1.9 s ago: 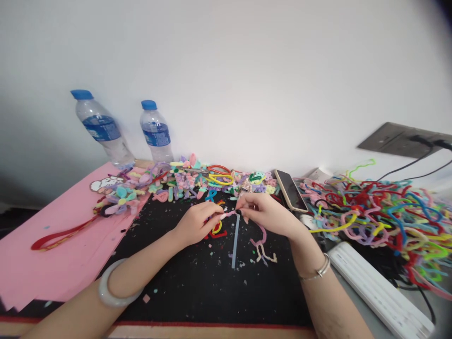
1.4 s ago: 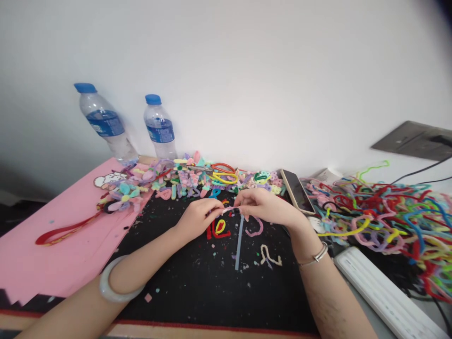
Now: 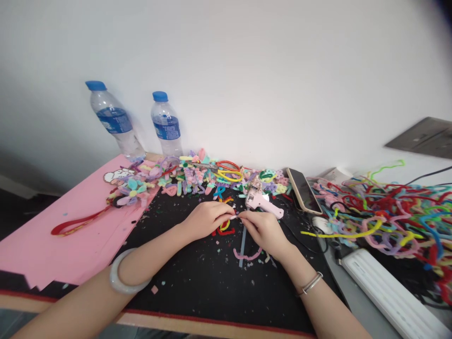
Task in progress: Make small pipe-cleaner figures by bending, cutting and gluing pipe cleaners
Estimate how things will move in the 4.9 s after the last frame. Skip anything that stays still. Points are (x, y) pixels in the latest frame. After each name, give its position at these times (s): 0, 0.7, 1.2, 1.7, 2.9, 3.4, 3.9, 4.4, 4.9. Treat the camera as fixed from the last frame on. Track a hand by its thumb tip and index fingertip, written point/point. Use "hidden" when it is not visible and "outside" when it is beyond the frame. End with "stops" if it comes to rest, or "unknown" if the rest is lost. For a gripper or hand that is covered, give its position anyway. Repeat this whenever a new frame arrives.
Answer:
long pink pipe cleaner: (257, 252) (256, 252) (255, 256) (252, 259) (252, 257) (251, 258) (250, 260) (250, 263) (250, 255)
left hand: (231, 216)/(234, 216) (231, 215)/(234, 217) (231, 216)/(230, 222) (235, 213)/(228, 226) (233, 214)/(227, 223) (232, 209)/(226, 224) (236, 213)/(228, 227) (236, 215)/(230, 228) (233, 208)/(225, 222)
right hand: (243, 220)/(236, 219) (242, 219)/(237, 216) (240, 221)/(236, 223) (237, 222)/(239, 233) (241, 218)/(239, 228) (241, 220)/(242, 231) (240, 222)/(239, 232) (240, 220)/(237, 232) (241, 218)/(241, 230)

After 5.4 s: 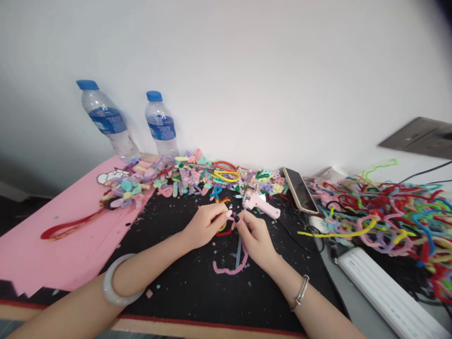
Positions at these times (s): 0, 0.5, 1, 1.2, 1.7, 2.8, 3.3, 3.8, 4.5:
long pink pipe cleaner: (246, 257) (232, 237) (209, 220) (208, 221) (198, 219) (207, 207) (215, 222) (233, 246) (239, 246)
red and yellow scissors: (221, 172) (221, 172) (216, 168) (216, 164) (236, 189) (225, 165) (211, 180) (227, 208) (230, 213)
left hand: (229, 212)/(223, 225) (225, 202)/(226, 207) (213, 196)/(217, 194) (206, 201)/(208, 200) (199, 199)/(194, 207) (188, 188)/(185, 198) (193, 192)/(188, 203) (207, 210)/(206, 219) (210, 218)/(211, 224)
right hand: (237, 219)/(237, 231) (234, 206)/(232, 216) (228, 171)/(223, 167) (230, 166)/(226, 161) (242, 197)/(246, 195) (218, 178)/(224, 173) (208, 192)/(216, 188) (224, 218)/(230, 215) (227, 223)/(230, 220)

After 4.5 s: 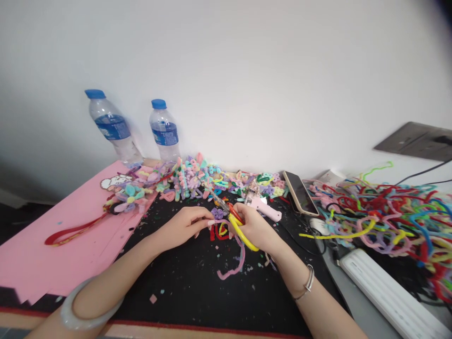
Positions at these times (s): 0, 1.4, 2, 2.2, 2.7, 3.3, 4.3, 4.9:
long pink pipe cleaner: (242, 249) (223, 183) (231, 203) (229, 207) (213, 220) hidden hidden hidden
red and yellow scissors: (232, 216) (245, 218) (235, 226) (235, 226) (234, 227) (225, 213) (228, 189) (217, 179)
small pink pipe cleaner piece: hidden hidden hidden hidden hidden (195, 196) (199, 195) (206, 203)
left hand: (213, 221)/(214, 227) (196, 197)/(200, 200) (201, 205)/(199, 220) (201, 206)/(198, 222) (201, 207)/(200, 219) (197, 197)/(199, 206) (198, 197)/(200, 202) (204, 204)/(207, 208)
right hand: (230, 226)/(233, 222) (244, 226)/(254, 224) (234, 235)/(243, 231) (234, 236)/(244, 232) (232, 236)/(244, 236) (225, 218)/(238, 222) (228, 192)/(237, 192) (236, 185)/(233, 177)

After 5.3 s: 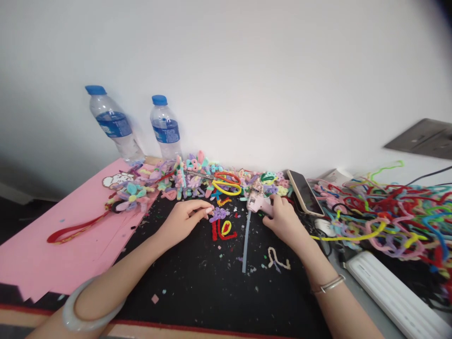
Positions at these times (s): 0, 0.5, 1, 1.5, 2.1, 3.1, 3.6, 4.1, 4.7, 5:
pink hot glue gun: (261, 203) (275, 198) (247, 219) (245, 219) (242, 225) (264, 208) (282, 200) (268, 198) stops
small pink pipe cleaner piece: (212, 209) (212, 210) (211, 211) (210, 211) (211, 214) (211, 214) (211, 212) (213, 216) (216, 225) (217, 225)
left hand: (211, 209)/(214, 211) (211, 210)/(214, 213) (211, 210)/(215, 214) (211, 210)/(215, 214) (211, 213)/(217, 217) (211, 214)/(215, 219) (210, 212)/(214, 214) (210, 217)/(217, 217) (214, 224)/(219, 225) (214, 225)/(219, 225)
right hand: (268, 216)/(269, 200) (271, 206)/(272, 197) (246, 227)/(255, 240) (244, 227)/(253, 242) (242, 234)/(260, 245) (260, 216)/(275, 231) (276, 207)/(275, 204) (269, 206)/(269, 193) (227, 225)/(219, 222) (227, 226)/(219, 223)

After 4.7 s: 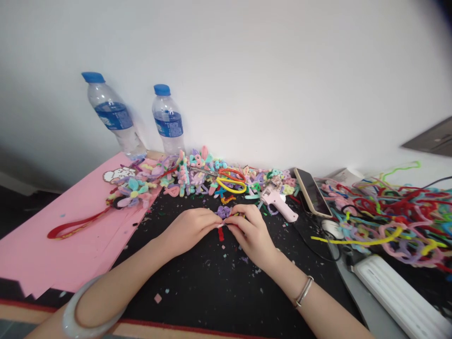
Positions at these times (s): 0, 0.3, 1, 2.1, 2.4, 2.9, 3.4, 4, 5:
pink hot glue gun: (276, 201) (276, 201) (276, 201) (276, 201) (276, 201) (276, 201) (276, 201) (275, 199) (298, 199)
small pink pipe cleaner piece: (221, 224) (221, 225) (216, 216) hidden hidden hidden hidden hidden hidden
left hand: (219, 224)/(224, 224) (219, 224)/(224, 224) (213, 211)/(219, 212) (214, 217)/(221, 218) (215, 218)/(221, 218) (214, 218)/(221, 219) (215, 218)/(221, 219) (206, 203)/(210, 201) (192, 187)/(194, 181)
right hand: (232, 225)/(224, 221) (232, 226)/(224, 222) (230, 221)/(225, 222) (225, 223)/(220, 224) (224, 223)/(221, 223) (224, 223)/(221, 224) (230, 223)/(224, 219) (283, 209)/(287, 193) (281, 203)/(280, 202)

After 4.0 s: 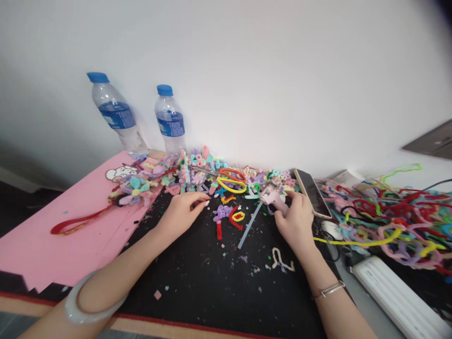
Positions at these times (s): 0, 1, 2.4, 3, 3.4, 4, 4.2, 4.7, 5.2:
pink hot glue gun: (275, 199) (297, 199) (251, 225) (251, 226) (256, 223) (292, 195) (284, 195) (277, 200) (274, 201)
left hand: (206, 202)/(210, 200) (193, 185)/(195, 180) (218, 233)/(218, 216) (217, 233)/(217, 217) (217, 233)/(217, 217) (221, 235)/(217, 217) (220, 225)/(216, 215) (201, 195)/(195, 207) (205, 196)/(211, 192)
right hand: (283, 209)/(286, 193) (281, 203)/(279, 202) (248, 235)/(254, 243) (248, 235)/(253, 242) (253, 233)/(258, 240) (286, 202)/(289, 193) (286, 207)/(290, 192) (286, 205)/(291, 193) (280, 205)/(277, 198)

